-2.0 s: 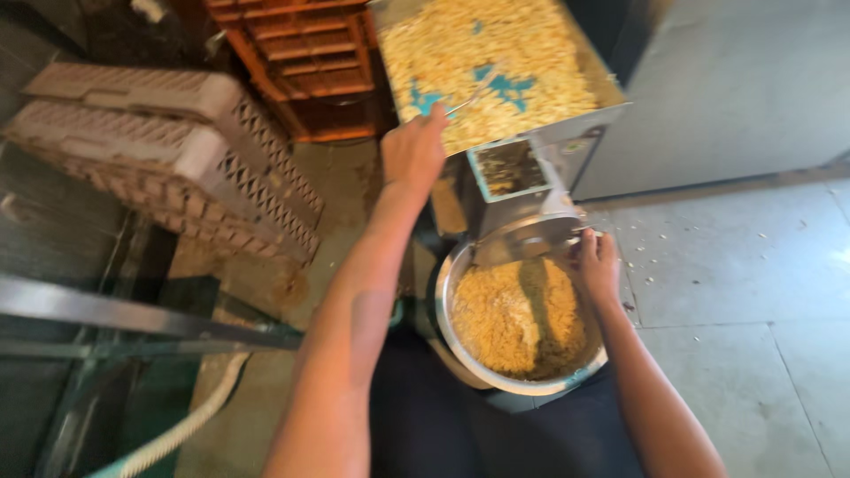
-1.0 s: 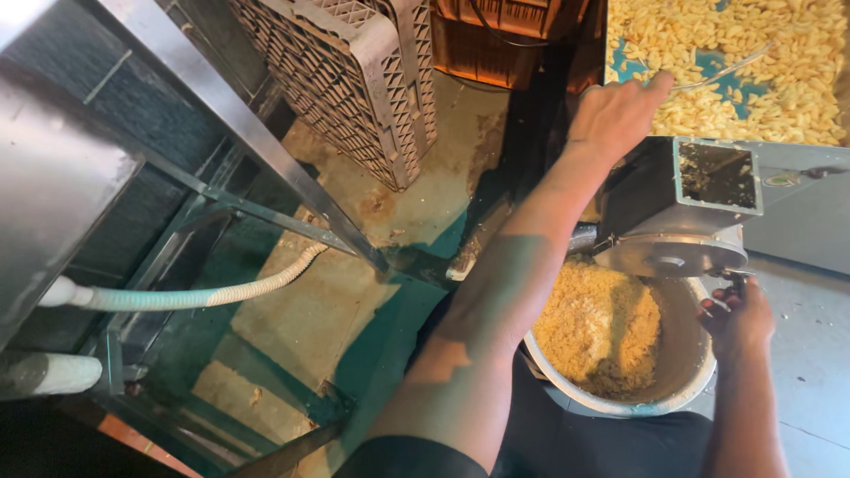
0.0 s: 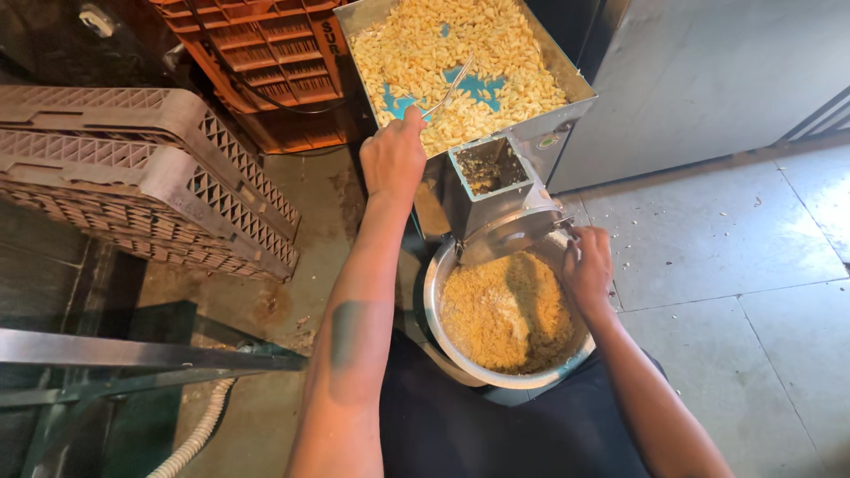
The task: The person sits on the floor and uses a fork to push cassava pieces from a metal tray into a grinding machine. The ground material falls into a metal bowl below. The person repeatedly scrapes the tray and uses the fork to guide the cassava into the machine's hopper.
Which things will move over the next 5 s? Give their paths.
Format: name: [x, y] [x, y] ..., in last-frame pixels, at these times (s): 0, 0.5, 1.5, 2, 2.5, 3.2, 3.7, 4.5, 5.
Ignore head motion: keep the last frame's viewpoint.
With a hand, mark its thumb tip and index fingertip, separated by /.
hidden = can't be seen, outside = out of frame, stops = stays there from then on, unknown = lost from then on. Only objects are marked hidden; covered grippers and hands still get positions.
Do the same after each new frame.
metal fork: [445, 96] [449, 94] [448, 96] [444, 96] [440, 96] [441, 111] [643, 274] [478, 295] [486, 308]
round hinged metal grinder cover: [510, 235] [510, 235] [510, 235] [510, 235] [510, 235] [510, 265] [469, 290] [457, 292] [458, 295]
left hand: [418, 123]/[413, 123] [423, 121]/[414, 123] [423, 121]/[415, 124] [420, 121]/[411, 125] [419, 120]/[408, 124] [414, 129]/[411, 131] [600, 293]/[604, 282] [481, 306]/[449, 268] [475, 312]/[455, 268]
right hand: [571, 240]/[578, 234] [577, 226]/[581, 228] [580, 228]/[564, 231] [581, 232]/[579, 228] [587, 229]/[594, 222] [547, 280]/[566, 266] [582, 305]/[568, 289] [497, 329]/[495, 320] [500, 388]/[500, 380]

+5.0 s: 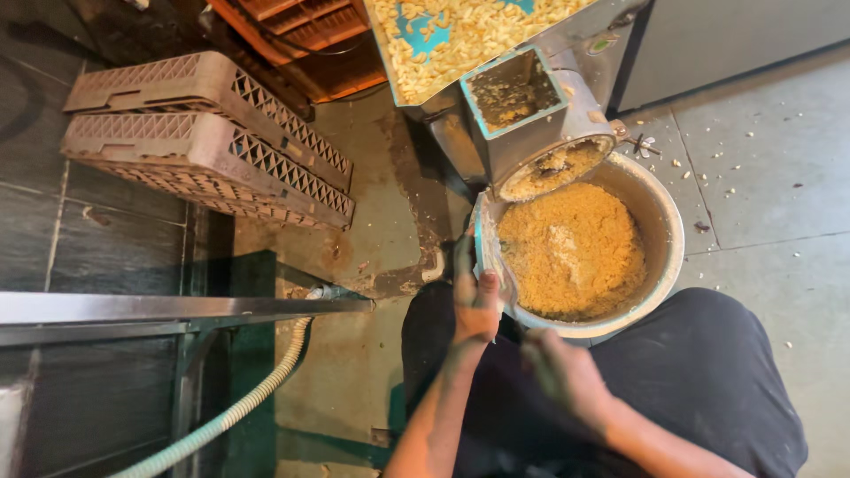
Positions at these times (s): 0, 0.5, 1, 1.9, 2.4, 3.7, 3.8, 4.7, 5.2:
metal fork: [520, 266] [530, 279] [562, 257] [517, 210] [550, 215] [573, 199] [578, 197] [576, 237] [581, 198]
round hinged metal grinder cover: [486, 255] [486, 258] [485, 252] [487, 238] stops
right hand: [534, 349]/[535, 341] [537, 318]/[541, 310] [568, 289]/[565, 290] [526, 235]/[523, 219] [586, 249]/[578, 230] [575, 244]/[580, 213] [582, 235]/[587, 205] [586, 269]/[586, 247] [587, 222]/[587, 201]

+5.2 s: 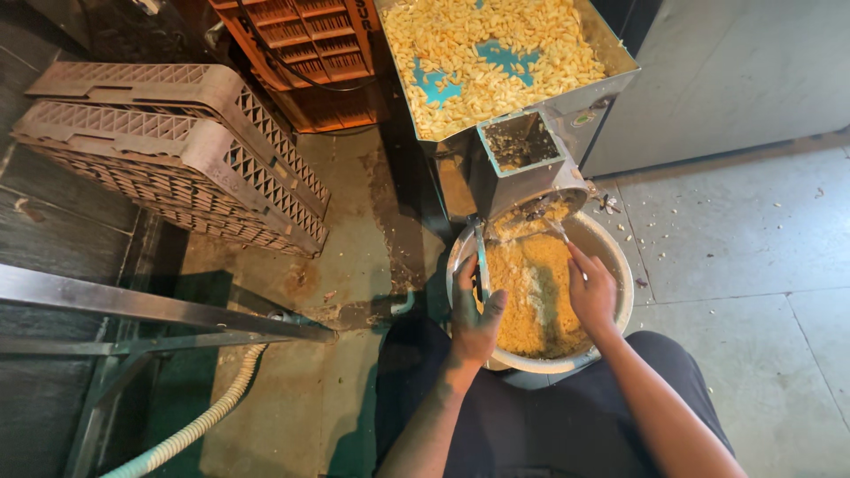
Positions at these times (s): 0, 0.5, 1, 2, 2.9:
metal fork: [564, 239] [539, 229] [541, 230] [547, 220] [533, 236]
right hand: [569, 261]/[569, 242] [557, 231]/[549, 221] [569, 250]/[565, 233] [589, 241]/[582, 213] [553, 250]/[543, 239]

